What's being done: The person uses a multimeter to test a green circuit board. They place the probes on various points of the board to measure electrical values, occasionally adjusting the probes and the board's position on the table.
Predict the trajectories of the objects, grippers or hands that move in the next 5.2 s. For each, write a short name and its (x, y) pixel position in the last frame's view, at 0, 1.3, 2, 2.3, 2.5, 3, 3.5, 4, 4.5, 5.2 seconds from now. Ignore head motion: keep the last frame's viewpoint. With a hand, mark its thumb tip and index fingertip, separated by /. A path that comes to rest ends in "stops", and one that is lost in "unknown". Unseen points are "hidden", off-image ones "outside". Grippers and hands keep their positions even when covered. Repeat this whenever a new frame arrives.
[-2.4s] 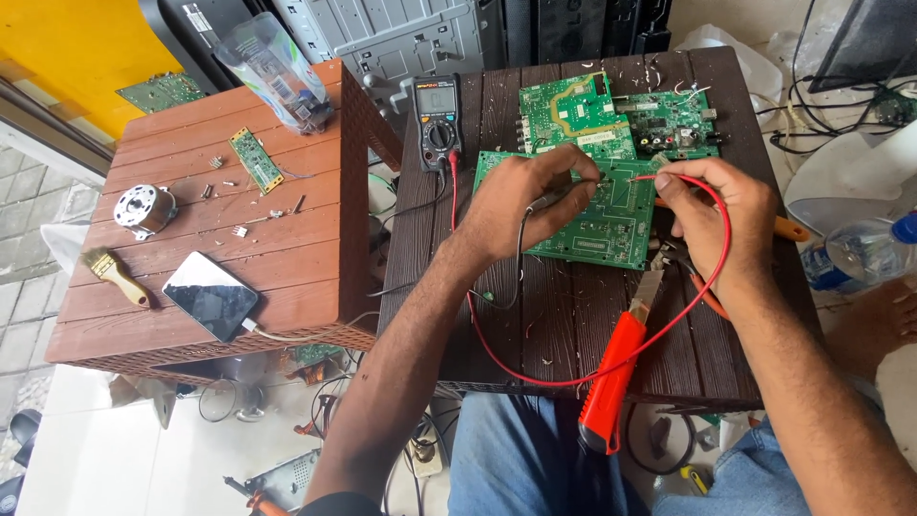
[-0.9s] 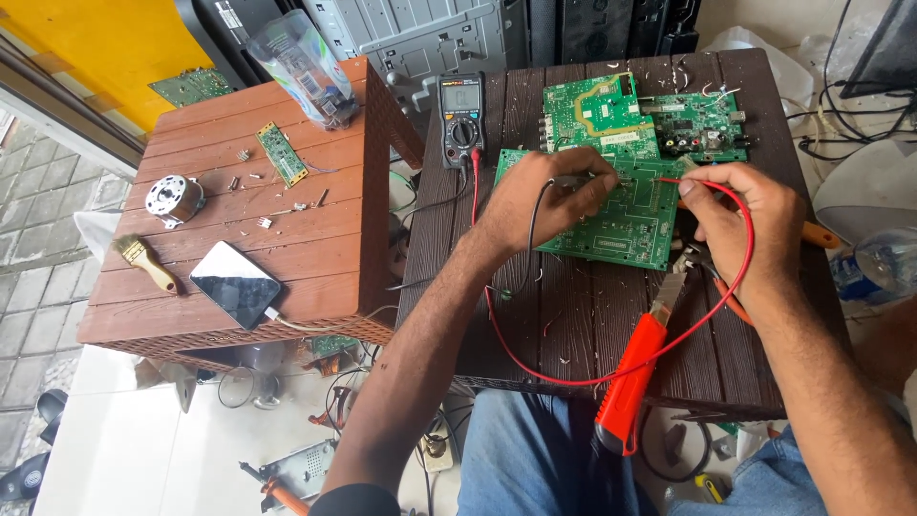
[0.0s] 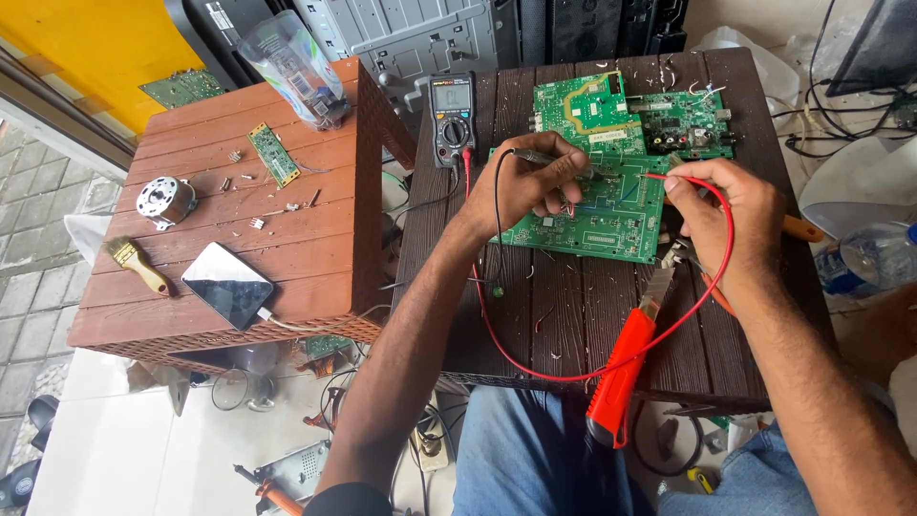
red multimeter probe: (673, 178) (668, 178) (664, 176) (656, 177) (655, 176) (672, 165) (663, 175) (666, 172) (675, 170) (666, 176)
black multimeter probe: (545, 159) (545, 162) (557, 151) (580, 178) (578, 174) (573, 168) (573, 175) (570, 177) (562, 182) (567, 185)
left hand: (585, 158)/(583, 170) (582, 160)/(579, 171) (596, 157)/(606, 143) (619, 183)/(625, 177) (613, 175)/(616, 184) (607, 165)/(610, 163) (606, 170)/(613, 172) (594, 172)/(602, 155) (587, 175)/(590, 162) (589, 183)/(591, 167)
right hand: (672, 181)/(669, 177) (670, 181)/(667, 175) (665, 177)/(663, 173) (653, 180)/(653, 176) (657, 179)/(657, 173) (674, 169)/(672, 162) (662, 173)/(661, 172) (664, 173)/(667, 169) (677, 171)/(676, 168) (668, 176)/(669, 173)

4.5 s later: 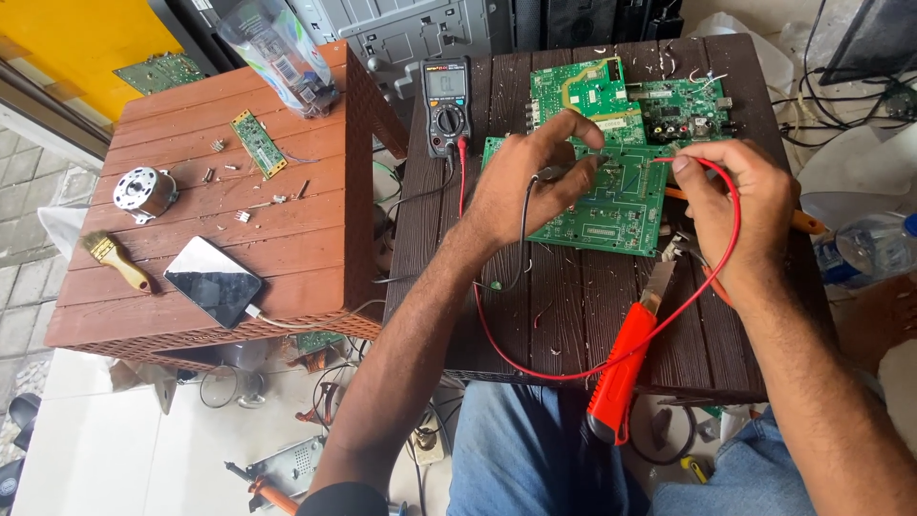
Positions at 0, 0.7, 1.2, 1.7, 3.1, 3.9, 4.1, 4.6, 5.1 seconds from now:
red multimeter probe: (679, 159) (668, 166) (667, 168) (665, 169) (666, 166) (666, 160) (653, 166) (616, 180) (608, 208)
black multimeter probe: (565, 172) (569, 175) (569, 180) (570, 183) (571, 181) (568, 181) (549, 165) (464, 190) (529, 208)
left hand: (591, 165)/(594, 151) (593, 174)/(595, 157) (592, 178)/(597, 164) (586, 185)/(598, 177) (587, 186)/(597, 178) (589, 183)/(597, 178) (574, 159)/(586, 158) (507, 193)/(509, 172) (562, 210)/(565, 216)
right hand: (681, 161)/(680, 157) (671, 166)/(673, 162) (671, 169)/(670, 164) (668, 170)/(668, 167) (668, 165)/(667, 159) (667, 157)/(666, 156) (652, 163)/(654, 162) (614, 177)/(620, 179) (603, 208)/(605, 204)

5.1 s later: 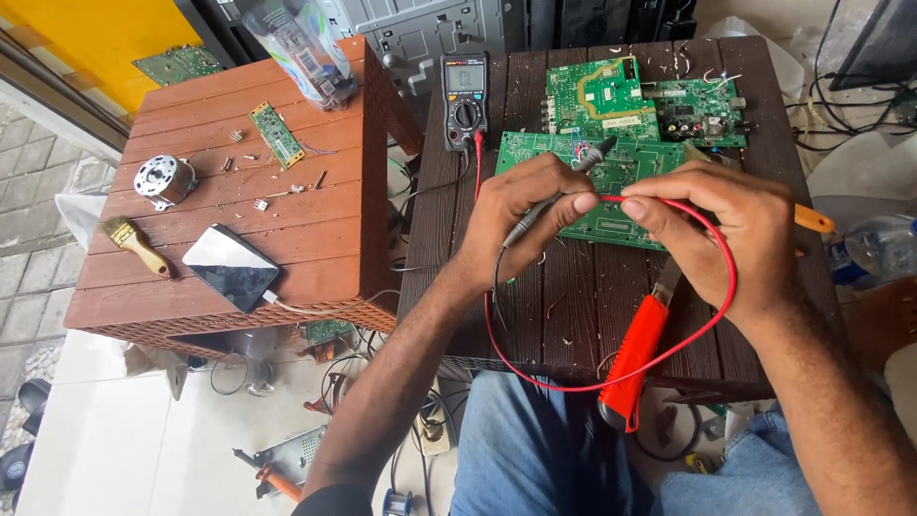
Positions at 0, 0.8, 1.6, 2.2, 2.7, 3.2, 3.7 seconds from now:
red multimeter probe: (629, 199) (621, 167) (625, 165) (630, 164) (618, 164) stops
black multimeter probe: (553, 198) (473, 203) (483, 206) (494, 211) (494, 212) (486, 215) (481, 212)
left hand: (586, 199)/(588, 206) (496, 186)/(506, 199) (507, 193)/(516, 204) (516, 202)/(522, 203) (517, 204)/(523, 199) (508, 202)/(516, 205) (505, 197)/(515, 201)
right hand: (624, 200)/(627, 196) (619, 162)/(616, 160) (622, 159)/(621, 157) (630, 159)/(627, 160) (617, 159)/(619, 161) stops

